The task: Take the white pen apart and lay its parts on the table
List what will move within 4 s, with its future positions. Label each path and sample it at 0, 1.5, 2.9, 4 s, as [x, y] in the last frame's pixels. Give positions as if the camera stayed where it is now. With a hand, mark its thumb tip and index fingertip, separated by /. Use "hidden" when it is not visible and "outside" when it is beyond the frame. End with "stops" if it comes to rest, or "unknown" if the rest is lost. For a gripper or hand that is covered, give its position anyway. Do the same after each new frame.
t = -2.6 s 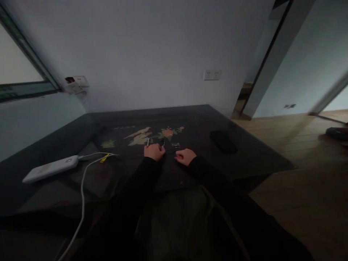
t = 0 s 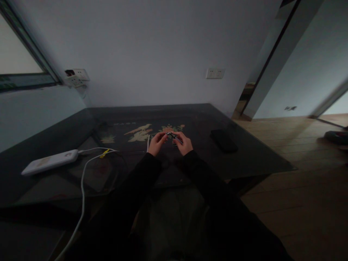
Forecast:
black and gray pen-like handle: [176, 138] [176, 138] [177, 138] [167, 148]
right hand: [174, 140]/[171, 133] [173, 139]/[171, 135] [175, 140]/[172, 132] [169, 150]/[166, 147]

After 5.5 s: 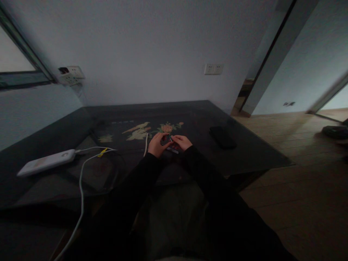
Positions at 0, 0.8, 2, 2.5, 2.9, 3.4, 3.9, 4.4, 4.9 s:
white pen-like stick: [146, 144] [146, 144] [146, 144] [146, 144] [147, 141] [148, 139] [159, 128] [172, 130] [175, 132]
small dark metallic tip piece: [169, 136] [170, 136] [170, 138] [170, 138] [174, 133] [174, 132] [175, 131] [179, 127] [179, 127]
left hand: [172, 142]/[169, 135] [167, 140]/[171, 135] [170, 140]/[170, 138] [170, 140]/[170, 138] [159, 137]/[160, 131] [149, 144]/[145, 143] [156, 136]/[156, 137] [170, 141]/[171, 138] [171, 143]/[171, 137]
right hand: [169, 137]/[170, 141] [171, 137]/[172, 141] [171, 137]/[170, 140] [171, 139]/[170, 140] [175, 133]/[173, 135] [176, 132]/[174, 134] [176, 131]/[175, 134] [181, 128]/[179, 130] [181, 127]/[180, 131]

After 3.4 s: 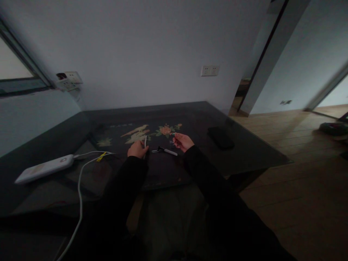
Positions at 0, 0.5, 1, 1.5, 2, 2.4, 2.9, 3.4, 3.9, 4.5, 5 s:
white pen-like stick: [146, 142] [156, 131] [168, 134] [170, 135] [170, 136] [171, 136] [174, 138] [170, 135] [174, 137] [171, 135] [174, 138]
left hand: [148, 147]/[144, 146] [154, 139]/[154, 140] [168, 143]/[169, 140] [169, 145]/[169, 139] [170, 146]/[171, 145] [170, 147]/[171, 146] [172, 149]/[174, 148] [168, 146]/[170, 144] [171, 148]/[174, 146] [169, 146]/[171, 144] [172, 148]/[174, 145]
right hand: [174, 134]/[172, 136] [174, 133]/[173, 136] [178, 129]/[177, 132] [178, 129]/[178, 133] [178, 130]/[178, 133] [177, 131]/[178, 133] [177, 131]/[175, 130] stops

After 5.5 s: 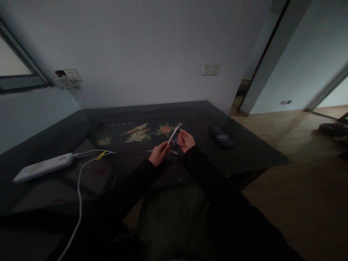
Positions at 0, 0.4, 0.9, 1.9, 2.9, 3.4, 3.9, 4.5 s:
left hand: [170, 147]/[173, 144] [170, 146]/[172, 144] [173, 149]/[176, 146] [171, 148]/[172, 136] stops

